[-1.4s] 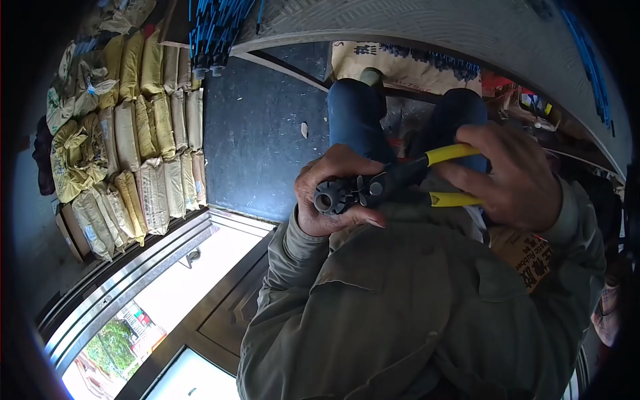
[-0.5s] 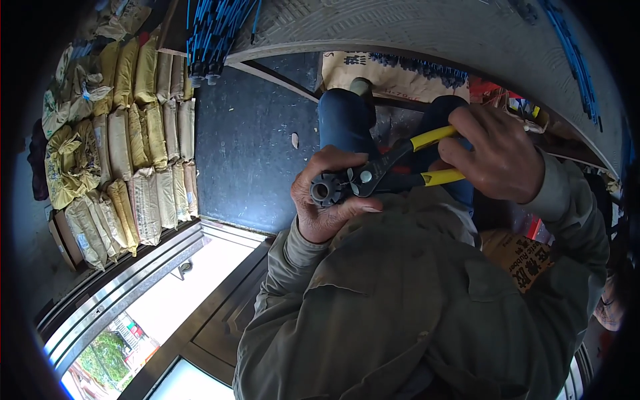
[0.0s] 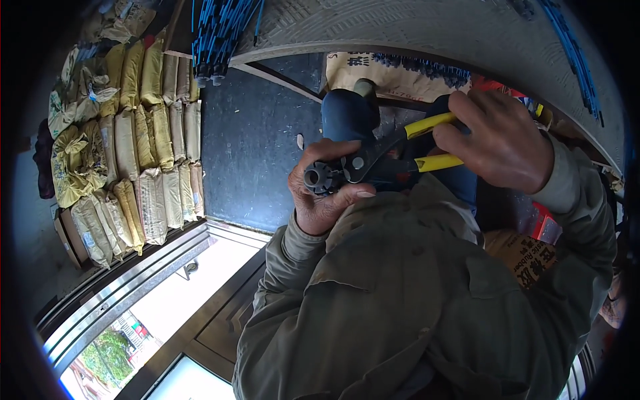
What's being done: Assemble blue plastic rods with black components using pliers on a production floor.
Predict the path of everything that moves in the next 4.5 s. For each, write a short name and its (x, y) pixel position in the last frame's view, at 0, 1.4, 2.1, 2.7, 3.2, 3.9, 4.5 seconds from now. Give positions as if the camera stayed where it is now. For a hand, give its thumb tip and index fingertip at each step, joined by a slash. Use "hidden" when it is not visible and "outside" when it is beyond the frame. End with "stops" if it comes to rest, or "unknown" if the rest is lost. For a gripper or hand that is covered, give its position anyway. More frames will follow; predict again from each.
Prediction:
yellow-handled pliers: (400, 152) (427, 155) (419, 55) (455, 12) stops
blue umbrella rib assembly: (330, 178) (349, 178) (293, 158) (342, 179) (353, 171) (368, 198) (366, 202)
left hand: (379, 200)/(351, 146) (349, 218)/(348, 153) (233, 169)/(257, 108) (272, 155)/(290, 135) (312, 152)/(327, 140) (363, 209)/(356, 190) (352, 200)/(355, 195)
right hand: (444, 149)/(454, 130) (467, 166)/(443, 146) (446, 80)/(433, 44) (350, 180)/(316, 136) (363, 173)/(354, 162) (370, 208)/(369, 182) (378, 223)/(378, 191)

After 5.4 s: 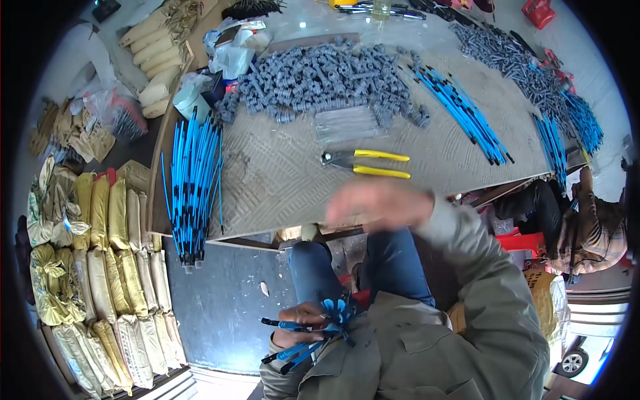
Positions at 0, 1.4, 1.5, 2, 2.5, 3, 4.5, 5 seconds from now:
blue umbrella rib assembly: (320, 325) (348, 324) (347, 321) (351, 331) (347, 333) (344, 334) (351, 339) (356, 342)
gray notched plastic hub: hidden (346, 318) (345, 316) (349, 324) (347, 324) (346, 324) (353, 332) (359, 338)
left hand: (322, 342)/(323, 322) (347, 336)/(347, 314) (347, 333)/(346, 313) (352, 334)/(347, 319) (352, 335)/(338, 326) (348, 340)/(337, 329) (341, 343)/(334, 328) (351, 347)/(343, 331)
right hand: (358, 225)/(337, 208) (365, 307)/(332, 270) (370, 300)/(338, 261) (365, 335)/(345, 305) (355, 330)/(349, 319) (354, 326)/(342, 318) (364, 339)/(352, 324) (374, 347)/(359, 329)

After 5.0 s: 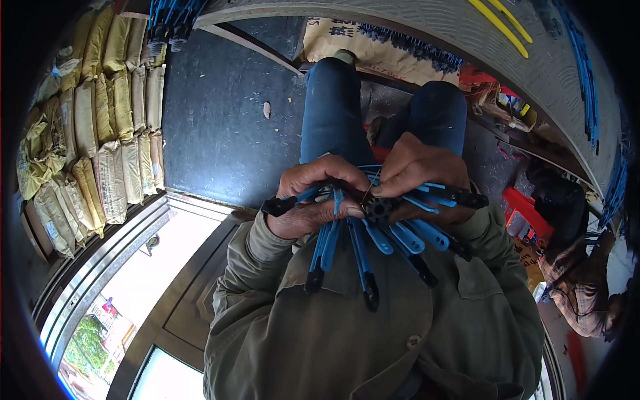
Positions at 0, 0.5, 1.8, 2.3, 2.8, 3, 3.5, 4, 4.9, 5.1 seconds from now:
yellow-handled pliers: (498, 19) (498, 19) (498, 19) (498, 19) (498, 19) (498, 19) (498, 19) (498, 19) (433, 163) (437, 172)
blue umbrella rib assembly: (370, 214) (373, 214) (363, 166) (345, 188) (348, 209) (351, 212) (350, 211) (337, 157) (349, 188) (351, 196)
gray notched plastic hub: (377, 209) (379, 209) (370, 164) (350, 183) (349, 209) (352, 212) (349, 210) (333, 165) (346, 182) (349, 193)
left hand: (359, 218)/(356, 188) (360, 207)/(358, 198) (348, 177)/(351, 147) (361, 207)/(355, 163) (361, 243)/(357, 194) (366, 246)/(360, 195) (373, 222)/(363, 191) (355, 165)/(346, 153) (376, 204)/(371, 167) (380, 221)/(373, 172)
right hand: (391, 233)/(384, 196) (391, 227)/(389, 195) (359, 192)/(372, 154) (425, 212)/(388, 174) (372, 214)/(365, 206) (368, 216)/(363, 208) (367, 210)/(372, 203) (395, 147)/(403, 136) (452, 139)/(437, 117) (461, 131)/(440, 102)

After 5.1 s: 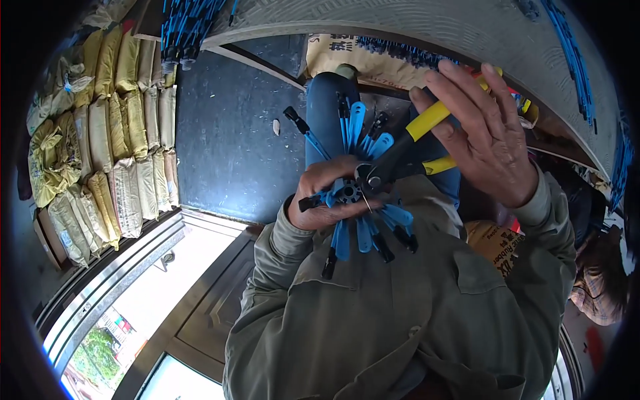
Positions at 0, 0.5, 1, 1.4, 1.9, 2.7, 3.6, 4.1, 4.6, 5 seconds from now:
yellow-handled pliers: (412, 150) (406, 156) (409, 149) (412, 155) (399, 172) (410, 183) (410, 192) (400, 169) (410, 164) (432, 177)
blue umbrella rib assembly: (350, 194) (346, 197) (348, 200) (345, 188) (338, 185) (341, 187) (338, 193) (337, 180) (350, 175) (353, 188)
gray notched plastic hub: (348, 191) (346, 194) (349, 198) (344, 185) (338, 184) (346, 186) (337, 193) (336, 184) (351, 175) (353, 188)
left hand: (379, 217)/(369, 170) (370, 203)/(370, 172) (358, 200)/(366, 179) (354, 184)/(367, 170) (353, 186)/(361, 159) (373, 219)/(377, 163) (363, 226)/(367, 172) (374, 208)/(357, 159) (382, 198)/(370, 152) (369, 222)/(375, 177)
right hand: (443, 119)/(419, 94) (436, 127)/(426, 108) (432, 120)/(434, 111) (426, 115)/(417, 111) (421, 148)/(418, 130) (441, 195)/(439, 156) (453, 219)/(434, 190) (420, 184)/(420, 160) (431, 175)/(438, 163) (463, 201)/(461, 176)

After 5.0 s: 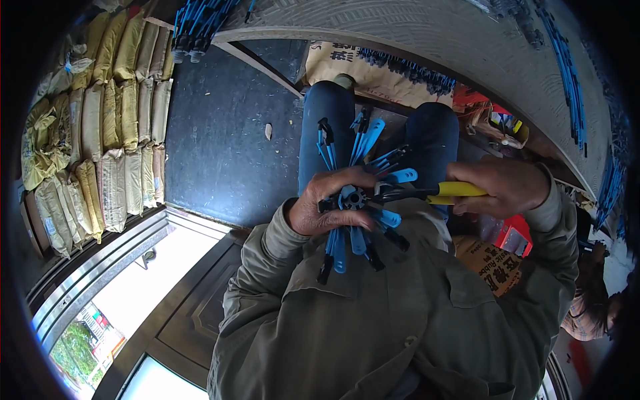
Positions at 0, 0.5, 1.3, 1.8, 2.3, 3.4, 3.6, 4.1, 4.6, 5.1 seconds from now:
yellow-handled pliers: (432, 193) (420, 181) (499, 50) stops
blue umbrella rib assembly: (355, 198) (354, 169) (358, 35) outside outside outside stops
gray notched plastic hub: (353, 198) (351, 173) hidden hidden hidden hidden hidden hidden hidden hidden
pile of loose blue ribs: (570, 85) (570, 85) (570, 85) (570, 85) (570, 85) (566, 66) (564, 66) (569, 75) stops
blue rib with black ends: hidden hidden hidden hidden hidden hidden hidden (556, 65) hidden (407, 71)
left hand: (367, 233)/(376, 189) (369, 209)/(374, 170) (362, 58)/(336, 17) (199, 31)/(152, 32) (187, 60)/(187, 41) (371, 115)/(377, 109) (410, 131)/(415, 127) (428, 138)/(433, 135) (423, 151)/(430, 147) (408, 49)/(410, 41)
right hand: (458, 217)/(458, 193) (433, 205)/(437, 182) (354, 130)/(382, 54) outside outside (561, 77)/(567, 81) (543, 74)/(557, 72) (556, 84)/(560, 89) (611, 158)/(613, 155) (436, 120)/(436, 111)

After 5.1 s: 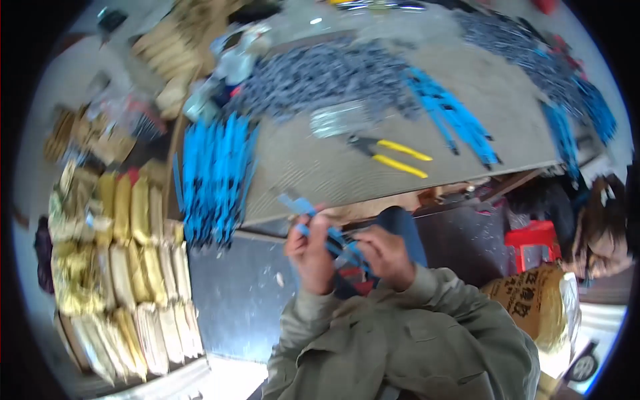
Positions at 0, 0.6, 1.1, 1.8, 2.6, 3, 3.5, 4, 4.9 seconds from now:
blue rib with black ends: (325, 228) (311, 236) (319, 239) (339, 244) (361, 204) (334, 233) (367, 241) (346, 213) (321, 251)
blue rib with black ends: hidden hidden hidden (450, 116) (383, 202) (347, 221) (372, 238) (360, 210) (329, 248)
blue rib with black ends: (436, 122) (436, 122) (436, 122) (436, 122) (436, 122) (426, 109) (442, 137) (383, 208) (346, 237)
left hand: (317, 217)/(319, 207) (283, 220)/(284, 218) (299, 237)/(299, 227) (339, 237)/(351, 236) (359, 195)/(365, 181) (309, 210)/(325, 205) (362, 218)/(381, 217) (338, 194)/(346, 186) (315, 228)/(317, 217)
right hand: (359, 246)/(357, 239) (431, 141)/(427, 137) (452, 113)/(452, 108) (453, 122)/(458, 118) (412, 225)/(418, 220) (435, 117)/(439, 119) (458, 163)/(462, 164) (415, 256)/(419, 253) (457, 136)/(461, 136)

